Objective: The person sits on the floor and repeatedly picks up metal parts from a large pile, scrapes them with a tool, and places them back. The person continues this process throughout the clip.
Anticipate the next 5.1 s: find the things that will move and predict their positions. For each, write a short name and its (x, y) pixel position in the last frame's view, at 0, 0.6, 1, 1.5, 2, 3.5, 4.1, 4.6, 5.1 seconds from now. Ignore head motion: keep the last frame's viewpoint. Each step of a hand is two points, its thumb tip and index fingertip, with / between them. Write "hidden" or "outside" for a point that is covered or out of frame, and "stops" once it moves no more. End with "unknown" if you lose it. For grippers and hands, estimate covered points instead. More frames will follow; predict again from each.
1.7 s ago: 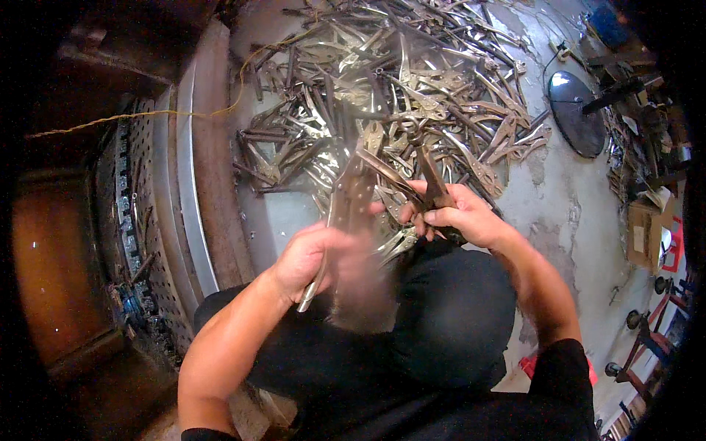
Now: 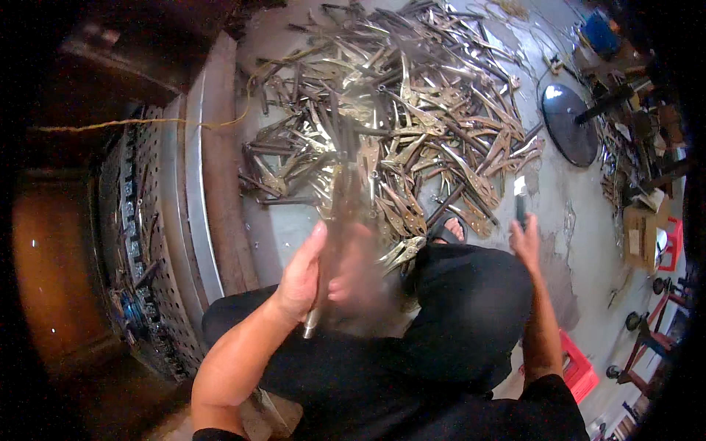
steel locking pliers: (335, 237) (360, 250) (367, 250) (367, 229) (354, 248) (396, 243) (189, 263) hidden hidden
black utility knife: (521, 207) (402, 246) (407, 249) (426, 231) (393, 257) (398, 272) (429, 232) (434, 284) (420, 277)
left hand: (326, 228)/(365, 232) (354, 288)/(376, 248) (398, 306)/(396, 265) (397, 286)/(387, 255) (377, 275)/(370, 243) (384, 228)/(399, 220) (174, 241)/(180, 243) (126, 253)/(129, 251) (304, 116)/(303, 107)
right hand: (514, 222)/(519, 217) (405, 249)/(393, 250) (405, 251)/(397, 256) (429, 228)/(403, 238) (396, 257)/(389, 220) (402, 257)/(378, 247) (432, 218)/(415, 205) (438, 275)/(423, 278) (415, 290)/(406, 281)

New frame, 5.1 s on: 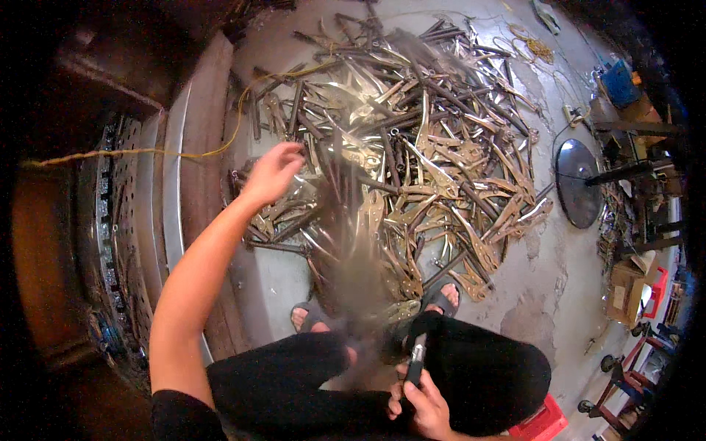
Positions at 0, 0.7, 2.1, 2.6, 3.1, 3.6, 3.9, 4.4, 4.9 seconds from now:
black utility knife: (415, 369) (440, 373) (401, 409) (401, 389) (395, 406) (384, 407) (392, 374) (405, 394) (374, 402)
steel locking pliers: hidden (363, 97) (344, 394) (340, 403) (359, 417) (355, 408) (362, 399) (338, 395) (342, 391)
left hand: (299, 162)/(299, 148) (348, 106)/(340, 103) outside/(375, 396) (335, 417)/(365, 397) outside/(377, 407) outside/(371, 393) (365, 434)/(371, 386) (373, 421)/(376, 398) (365, 408)/(366, 393)
right hand: (409, 385)/(400, 371) (432, 384)/(423, 372) (367, 427)/(377, 417) (405, 397)/(390, 379) (394, 412)/(390, 380) (382, 416)/(378, 381) (380, 389)/(379, 360) (408, 400)/(387, 375) (375, 413)/(362, 384)

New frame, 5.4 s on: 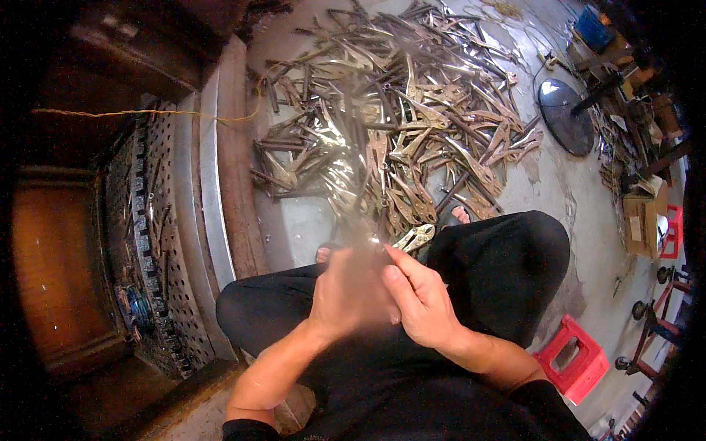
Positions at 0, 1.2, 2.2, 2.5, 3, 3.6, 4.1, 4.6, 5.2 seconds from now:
black utility knife: (386, 262) (380, 254) (586, 203) (506, 225) (497, 244) (493, 224) (487, 195) stops
steel locking pliers: (362, 256) (278, 244) hidden hidden hidden hidden hidden hidden hidden
steel locking pliers: hidden hidden hidden hidden hidden (278, 181) (296, 157) (309, 155) (363, 166)
steel locking pliers: (475, 169) (475, 169) (475, 169) (475, 169) (475, 169) (475, 169) (475, 169) (475, 169) (431, 106)
left hand: (369, 279)/(365, 259) (314, 257)/(302, 236) (224, 195)/(226, 187) (284, 197)/(282, 183) (272, 182)/(276, 175) (276, 185)/(285, 173) (280, 145)/(295, 143) (289, 137)/(307, 134) (352, 169)/(341, 151)
right hand: (385, 276)/(374, 250) (430, 241)/(400, 229) (613, 176)/(601, 170) (516, 222)/(508, 226) (507, 246)/(502, 252) (474, 194)/(472, 190) (425, 206)/(425, 201) (431, 200)/(428, 199) (419, 133)/(422, 105)

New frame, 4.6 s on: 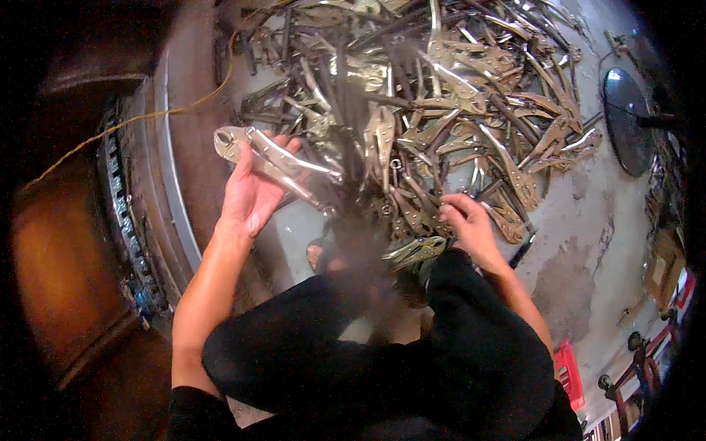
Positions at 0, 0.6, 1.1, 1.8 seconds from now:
steel locking pliers: (274, 163) (360, 154) (394, 158) (268, 211)
steel locking pliers: (453, 80) (456, 87) (483, 151) (279, 212)
left hand: (241, 143)/(269, 131) (344, 160)/(330, 132) (388, 161)/(394, 120) (294, 241)/(293, 225)
right hand: (446, 211)/(443, 203) (441, 112)/(449, 73) (445, 155)/(461, 134) (406, 54)/(409, 45)

